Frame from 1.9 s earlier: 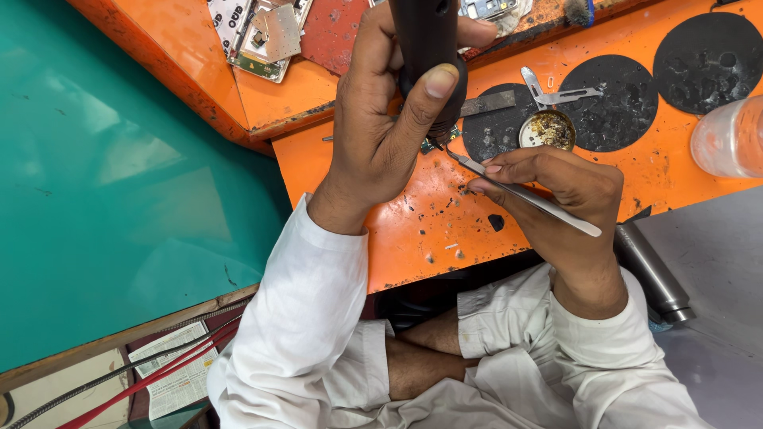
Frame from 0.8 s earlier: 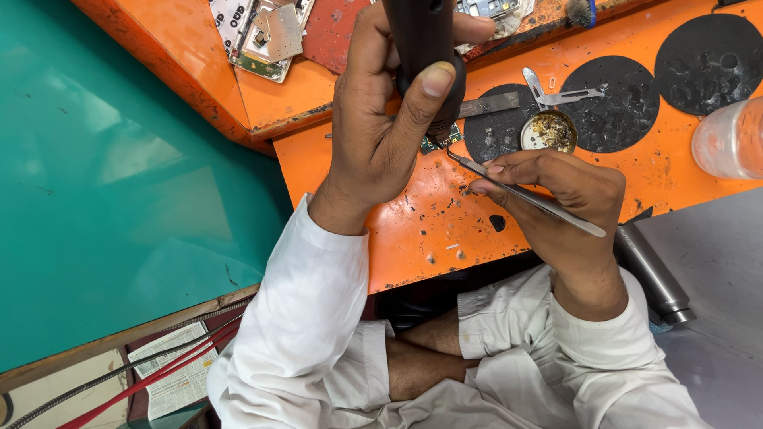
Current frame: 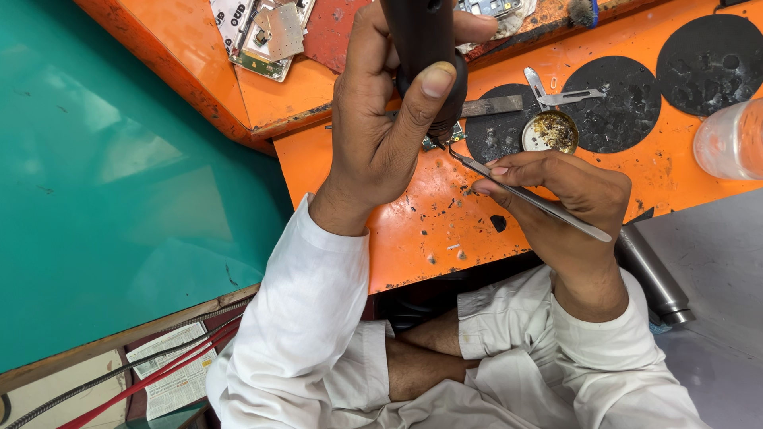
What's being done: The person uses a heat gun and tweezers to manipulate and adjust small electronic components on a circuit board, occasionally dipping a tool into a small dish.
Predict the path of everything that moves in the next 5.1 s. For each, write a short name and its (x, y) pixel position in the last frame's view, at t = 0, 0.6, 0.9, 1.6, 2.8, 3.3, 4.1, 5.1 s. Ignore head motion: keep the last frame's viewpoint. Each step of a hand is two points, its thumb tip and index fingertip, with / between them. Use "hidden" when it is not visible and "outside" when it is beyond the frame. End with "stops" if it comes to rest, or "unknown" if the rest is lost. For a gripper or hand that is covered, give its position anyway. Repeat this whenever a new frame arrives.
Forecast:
right hand: (481, 182)/(506, 179) (481, 181)/(506, 178) (481, 181)/(506, 178) (481, 182)/(506, 179) (481, 178)/(498, 159) (481, 175)/(498, 156) (480, 181)/(502, 172) (482, 172)/(504, 151)

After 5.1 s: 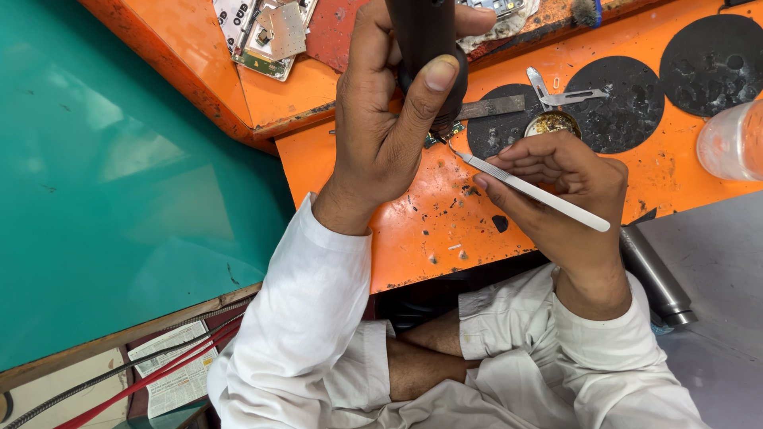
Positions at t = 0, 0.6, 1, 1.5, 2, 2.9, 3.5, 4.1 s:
curved silver tweezers: (532, 191) (530, 184) (532, 187) (531, 188) (532, 188) (539, 177) stops
right hand: (483, 172)/(505, 151) (484, 174)/(499, 159) (484, 181)/(502, 170) (483, 180)/(505, 176) (483, 180)/(506, 176) (493, 161)/(508, 146) (491, 163)/(494, 147) (492, 169)/(496, 153)

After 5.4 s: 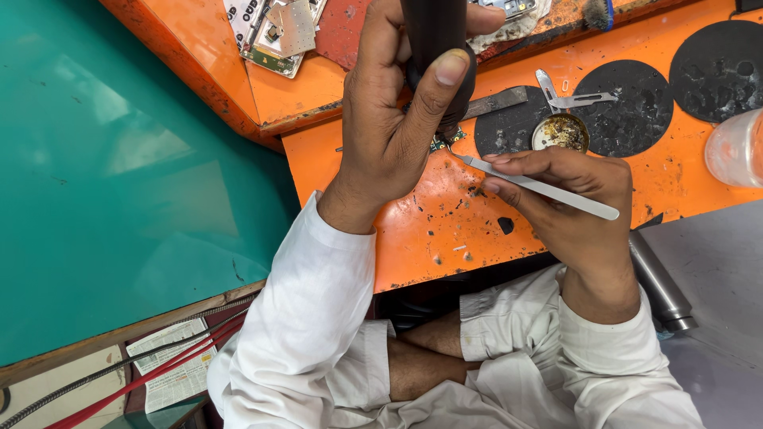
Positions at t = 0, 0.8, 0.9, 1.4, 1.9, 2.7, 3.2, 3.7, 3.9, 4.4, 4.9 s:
curved silver tweezers: (538, 186) (543, 182) (542, 182) (545, 168) (544, 167) (545, 165) (544, 166) (544, 176) (544, 178) (547, 178) (552, 181)
small green circuit board: (447, 139) (444, 137) (443, 137) (443, 137) (443, 137) (442, 137) (442, 139) (439, 149) (437, 153) stops
right hand: (489, 182)/(499, 163) (494, 175)/(505, 157) (493, 175)/(504, 155) (507, 160)/(510, 145) (508, 159)/(506, 138) (509, 157)/(506, 135) (504, 158)/(505, 139) (496, 168)/(507, 148) (492, 170)/(506, 153) (494, 172)/(508, 151) (502, 170)/(510, 153)

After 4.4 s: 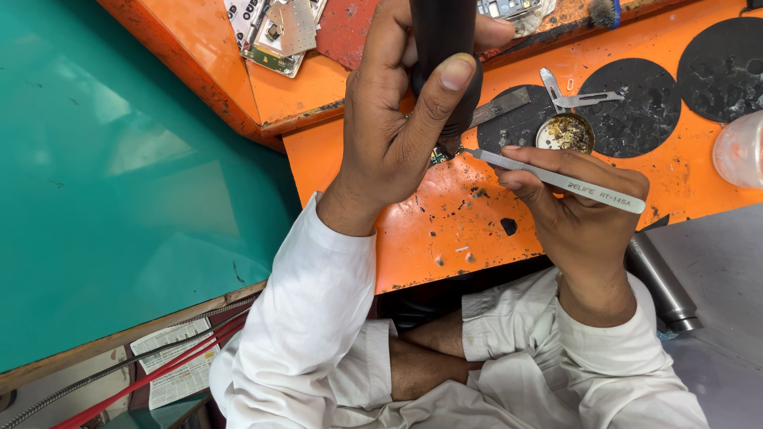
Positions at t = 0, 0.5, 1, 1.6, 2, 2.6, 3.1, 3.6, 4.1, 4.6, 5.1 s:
curved silver tweezers: (554, 178) (559, 180) (563, 175) (567, 180) (581, 181) (562, 177) (555, 182) (554, 181) (554, 180) stops
right hand: (500, 171)/(514, 150) (508, 168)/(516, 151) (525, 171)/(528, 154) (515, 183)/(530, 167) (514, 180)/(544, 174) (508, 176)/(536, 176) (505, 178)/(530, 177) (504, 179)/(528, 174) (506, 178)/(530, 176) (506, 177)/(531, 165) (505, 173)/(534, 152)

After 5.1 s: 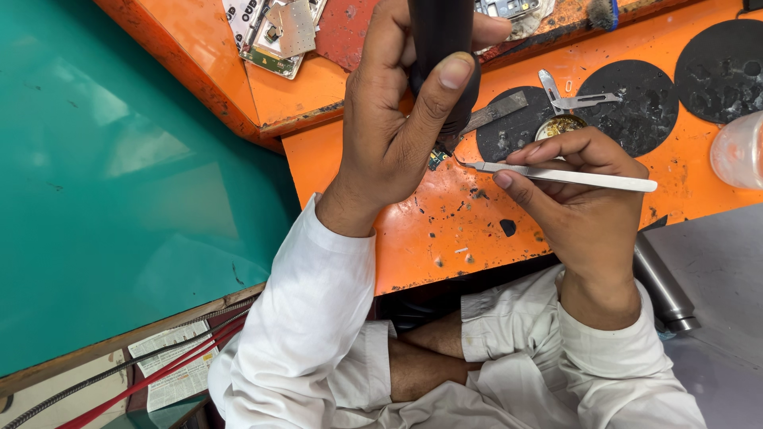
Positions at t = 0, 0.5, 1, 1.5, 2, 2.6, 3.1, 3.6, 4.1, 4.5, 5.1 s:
curved silver tweezers: (557, 175) (555, 174) (550, 175) (555, 175) (557, 174) (548, 178) stops
right hand: (504, 173)/(533, 152) (503, 172)/(528, 150) (502, 174)/(528, 170) (506, 172)/(534, 165) (507, 169)/(537, 157) (501, 173)/(527, 170) (495, 177)/(518, 175) (492, 178)/(518, 171) (494, 178)/(519, 166) stops

